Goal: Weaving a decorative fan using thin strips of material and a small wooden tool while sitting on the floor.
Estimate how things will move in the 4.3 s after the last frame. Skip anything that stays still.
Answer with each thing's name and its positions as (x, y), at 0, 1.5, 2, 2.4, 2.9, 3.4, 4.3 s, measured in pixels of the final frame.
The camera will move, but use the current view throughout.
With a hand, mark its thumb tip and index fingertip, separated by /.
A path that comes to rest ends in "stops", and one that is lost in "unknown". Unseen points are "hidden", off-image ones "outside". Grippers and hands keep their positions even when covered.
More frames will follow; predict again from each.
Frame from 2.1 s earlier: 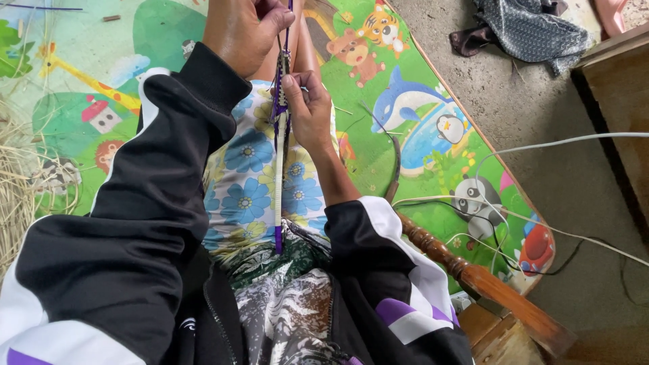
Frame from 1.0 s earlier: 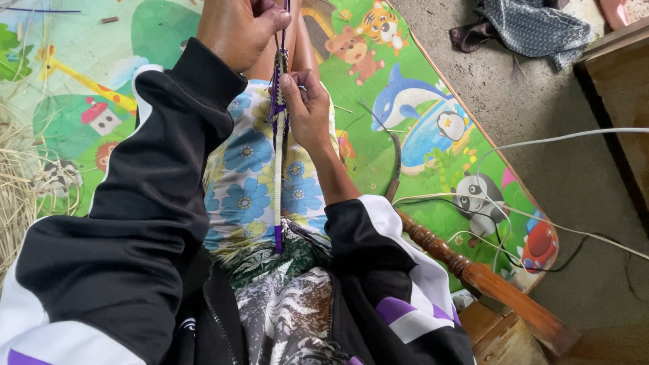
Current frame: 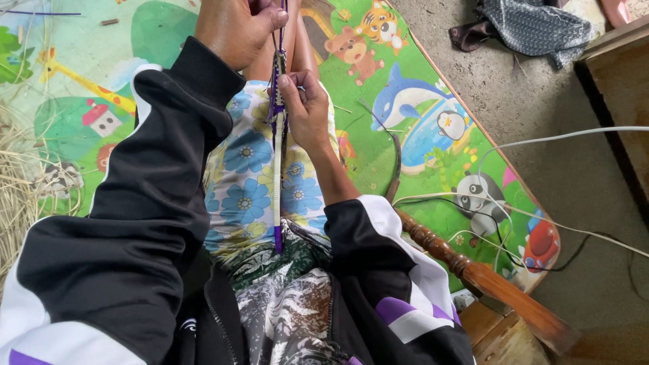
left hand: (281, 13)/(273, 19) (283, 28)/(276, 25) (285, 27)/(279, 29) (285, 30)/(279, 31) (285, 45)/(287, 23) (290, 43)/(282, 43) (278, 62)/(273, 58)
right hand: (283, 80)/(282, 86) (288, 77)/(285, 84) (291, 74)/(291, 90) (291, 78)/(288, 90) (292, 92)/(287, 86) (302, 99)/(292, 86) (309, 92)/(302, 94)

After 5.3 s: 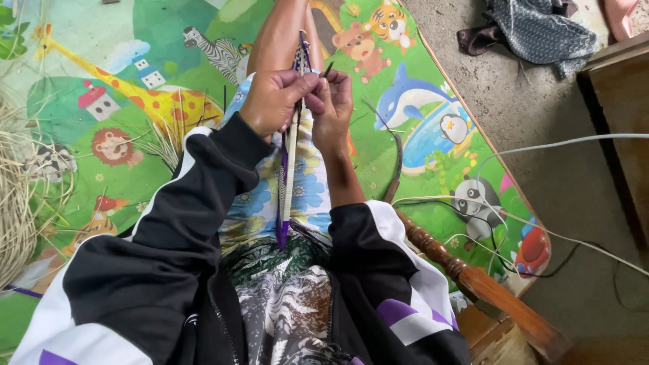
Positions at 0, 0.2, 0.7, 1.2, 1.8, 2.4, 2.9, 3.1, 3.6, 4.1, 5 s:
small pointed wooden tool: (326, 76) (343, 57) hidden hidden hidden hidden hidden (320, 160) (349, 127) (348, 121) (377, 96)
left hand: (312, 73)/(310, 93) (312, 77)/(315, 93) (312, 81)/(315, 99) (305, 97)/(307, 115) (297, 120)/(301, 134) (302, 52)/(306, 44) (317, 47)/(321, 51) (316, 43)/(316, 45) (307, 69)/(305, 47) (321, 69)/(327, 56) (323, 72)/(337, 57)
right hand: (327, 79)/(327, 75) (341, 63)/(342, 57) (338, 22)/(327, 37) (337, 16)/(325, 32) (332, 33)/(329, 39) (307, 84)/(308, 102) (304, 124)/(311, 141) (295, 151)/(299, 162) (355, 128)/(358, 125) (334, 169)/(349, 108) (381, 92)/(385, 86)

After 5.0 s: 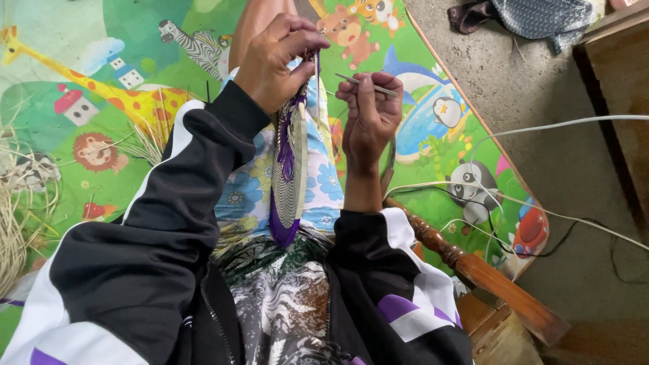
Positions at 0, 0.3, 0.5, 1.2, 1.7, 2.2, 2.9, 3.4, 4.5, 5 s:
small pointed wooden tool: (367, 86) (356, 72) (351, 68) (352, 67) (354, 70) (347, 64) (340, 57) (347, 59) (336, 57) (334, 56)
left hand: (310, 64)/(324, 47) (324, 39)/(313, 39) (318, 30)/(303, 37) (305, 33)/(310, 36) (313, 62)/(313, 39) (313, 63)/(307, 47) (312, 64)/(304, 49) (312, 66)/(310, 61) (282, 22)/(286, 19) (281, 51)/(284, 41)
right hand: (371, 82)/(375, 76) (354, 72)/(363, 65) (348, 71)/(355, 58) (347, 68)/(354, 59) (349, 70)/(357, 63) (350, 66)/(351, 58) (347, 59)/(347, 50) (345, 60)/(348, 51) (337, 59)/(340, 51) (335, 59)/(336, 49)

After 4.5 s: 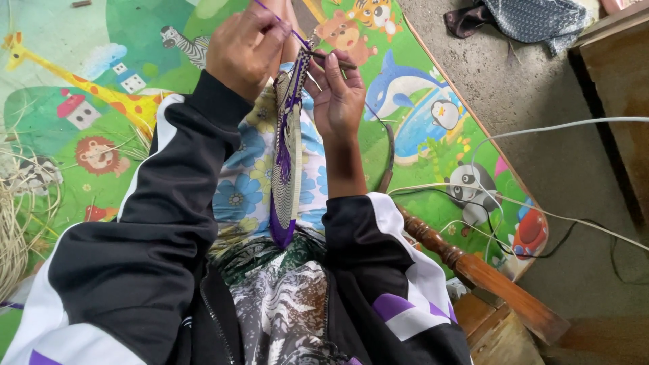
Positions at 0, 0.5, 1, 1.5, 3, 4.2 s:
small pointed wooden tool: (334, 60) (332, 59) (333, 58) (332, 61) (321, 61) (365, 66)
left hand: (280, 26)/(284, 23) (279, 55)/(282, 45) (281, 49)/(280, 31) (289, 52)/(283, 49) (304, 60)/(296, 47) (285, 48)/(279, 41)
right hand: (335, 62)/(337, 54) (333, 62)/(334, 52) (335, 61)/(336, 53) (335, 64)/(334, 55) (319, 59)/(316, 53) (363, 63)/(370, 58)

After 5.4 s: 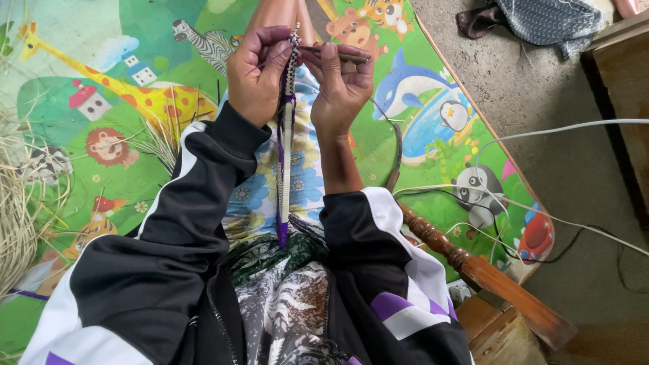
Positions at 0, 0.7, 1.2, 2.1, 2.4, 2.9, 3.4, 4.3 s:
small pointed wooden tool: (336, 54) (328, 45) (321, 40) (317, 38) (316, 38) (316, 39) (315, 40) (316, 55)
left hand: (289, 48)/(290, 34) (289, 47)/(293, 35) (287, 50)/(285, 46) (266, 47)/(261, 41) (270, 77)/(274, 76) (266, 56)/(261, 51) (256, 47)/(251, 44) (270, 51)/(258, 51)
right hand: (331, 52)/(339, 52) (328, 45)/(332, 41) (323, 36)/(321, 32) (317, 34)/(315, 31) (316, 34)/(314, 30) (315, 34)/(313, 31) (313, 36)/(312, 31) (316, 50)/(318, 44)

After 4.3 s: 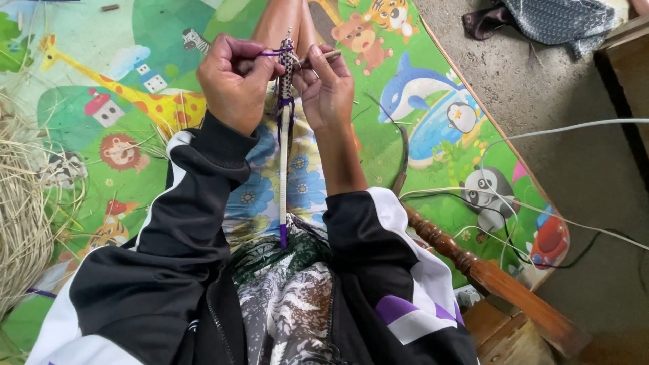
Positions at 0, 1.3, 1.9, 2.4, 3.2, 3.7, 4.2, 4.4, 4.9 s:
purple and cream woven fan: (285, 148) (285, 154) (296, 163) (308, 148) (340, 153) (290, 156) (269, 183) stops
small pointed wooden tool: (319, 58) (353, 59) (331, 104) (353, 109) (407, 121) (406, 126) (386, 106) (390, 110) (383, 82)
left hand: (273, 55)/(261, 55) (291, 56)/(283, 44) (304, 102)/(315, 53) unknown
right hand: (319, 53)/(321, 47) (350, 52)/(349, 47) (331, 102)/(321, 96) (355, 110)/(334, 118) (402, 124)/(387, 122) (407, 130)/(392, 118) (380, 108)/(389, 101) (387, 110)/(393, 102) (380, 80)/(386, 72)

